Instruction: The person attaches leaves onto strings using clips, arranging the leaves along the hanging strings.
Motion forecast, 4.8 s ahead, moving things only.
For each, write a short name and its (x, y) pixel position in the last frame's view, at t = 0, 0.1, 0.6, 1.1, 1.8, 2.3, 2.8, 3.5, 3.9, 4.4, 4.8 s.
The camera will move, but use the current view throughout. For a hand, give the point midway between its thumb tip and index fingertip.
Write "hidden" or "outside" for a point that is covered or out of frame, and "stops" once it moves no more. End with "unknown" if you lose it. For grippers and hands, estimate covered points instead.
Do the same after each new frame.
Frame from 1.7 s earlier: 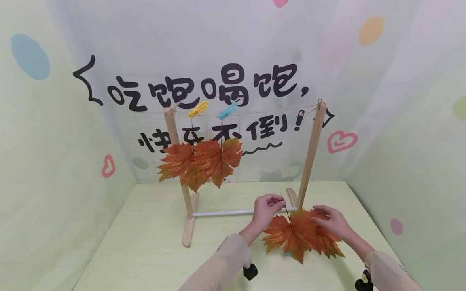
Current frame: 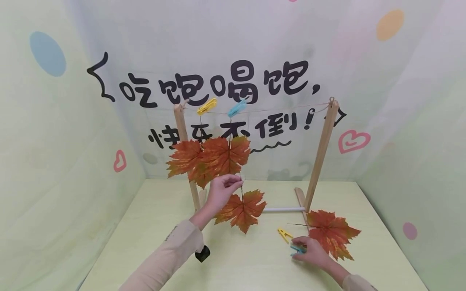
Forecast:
red-orange maple leaf: (242, 209) (241, 209) (242, 209) (242, 202) (257, 193) (265, 183) (262, 165) (267, 162) (266, 162) (263, 159) (264, 158)
blue clothespin: (298, 250) (298, 250) (296, 249) (302, 234) (309, 211) (310, 197) (310, 190) (310, 179) (307, 169) (303, 156) (296, 139)
left hand: (235, 180) (234, 181) (233, 180) (237, 177) (249, 159) (258, 147) (255, 128) (259, 122) (259, 120) (253, 120) (254, 119)
right hand: (282, 247) (282, 248) (281, 248) (288, 232) (294, 211) (296, 197) (296, 191) (298, 180) (296, 170) (293, 157) (287, 137)

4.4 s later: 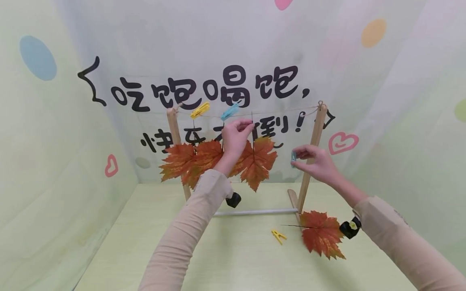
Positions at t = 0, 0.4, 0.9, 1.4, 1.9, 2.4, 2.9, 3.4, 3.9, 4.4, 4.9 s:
blue clothespin: (294, 158) (287, 141) (276, 127) (271, 109) (265, 107) (261, 107) (258, 108) stops
left hand: (246, 123) (247, 121) (247, 122) (246, 121) (248, 122) (247, 123) (247, 122) (246, 122) (245, 123) (243, 130) (256, 148)
right hand: (285, 158) (279, 139) (269, 126) (268, 107) (263, 104) (259, 103) (255, 103) (255, 103) (261, 103) (279, 114) (288, 135)

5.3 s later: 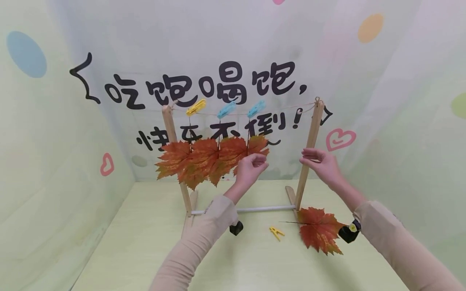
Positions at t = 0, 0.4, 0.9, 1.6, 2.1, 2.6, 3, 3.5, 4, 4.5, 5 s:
red-orange maple leaf: (320, 229) (320, 229) (320, 229) (320, 229) (320, 229) (320, 228) (321, 229) (313, 227) (306, 226) (298, 223) (276, 226)
left hand: (259, 161) (265, 180) (271, 201) (270, 213) (274, 220) (274, 222) (273, 224) (270, 211) (268, 201) (264, 197) (262, 190)
right hand: (292, 154) (299, 173) (302, 192) (302, 205) (300, 209) (300, 211) (303, 212) (305, 207) (304, 205) (305, 202) (301, 201)

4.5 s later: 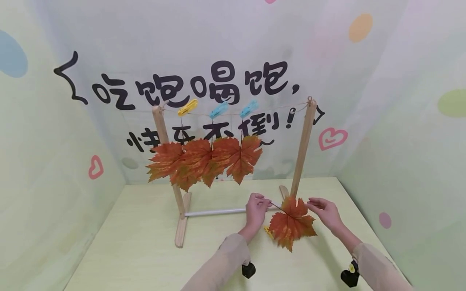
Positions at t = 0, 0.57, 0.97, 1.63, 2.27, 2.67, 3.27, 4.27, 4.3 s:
red-orange maple leaf: (292, 223) (271, 226) (253, 215) (236, 214) (240, 212) (239, 210) (247, 202) (255, 211) (255, 210)
yellow clothespin: (268, 231) (268, 231) (268, 231) (268, 231) (272, 233) (273, 234) (283, 225) (299, 198) (299, 198)
left hand: (259, 198) (256, 191) (245, 184) (233, 181) (233, 181) (233, 182) (239, 173) (251, 170) (251, 170)
right hand: (299, 201) (295, 201) (284, 210) (265, 230) (265, 234) (267, 235) (277, 226) (292, 198) (292, 197)

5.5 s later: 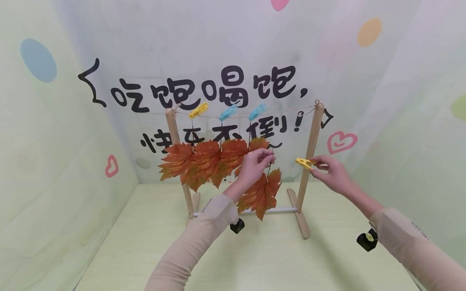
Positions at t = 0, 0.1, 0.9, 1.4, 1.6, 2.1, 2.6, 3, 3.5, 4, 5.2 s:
red-orange maple leaf: (262, 192) (263, 191) (271, 182) (275, 174) (275, 170) (277, 163) (283, 160) (283, 158) (284, 156) (285, 155) (280, 150)
yellow clothespin: (305, 163) (305, 161) (311, 141) (312, 128) (312, 124) (309, 117) (307, 110) (304, 109) (301, 107) (296, 105) (294, 108)
left hand: (266, 156) (267, 155) (271, 146) (274, 134) (274, 129) (274, 123) (278, 120) stops
right hand: (301, 166) (302, 163) (309, 143) (312, 131) (310, 127) (308, 120) (306, 111) (302, 110) (299, 105) (295, 103) (291, 105)

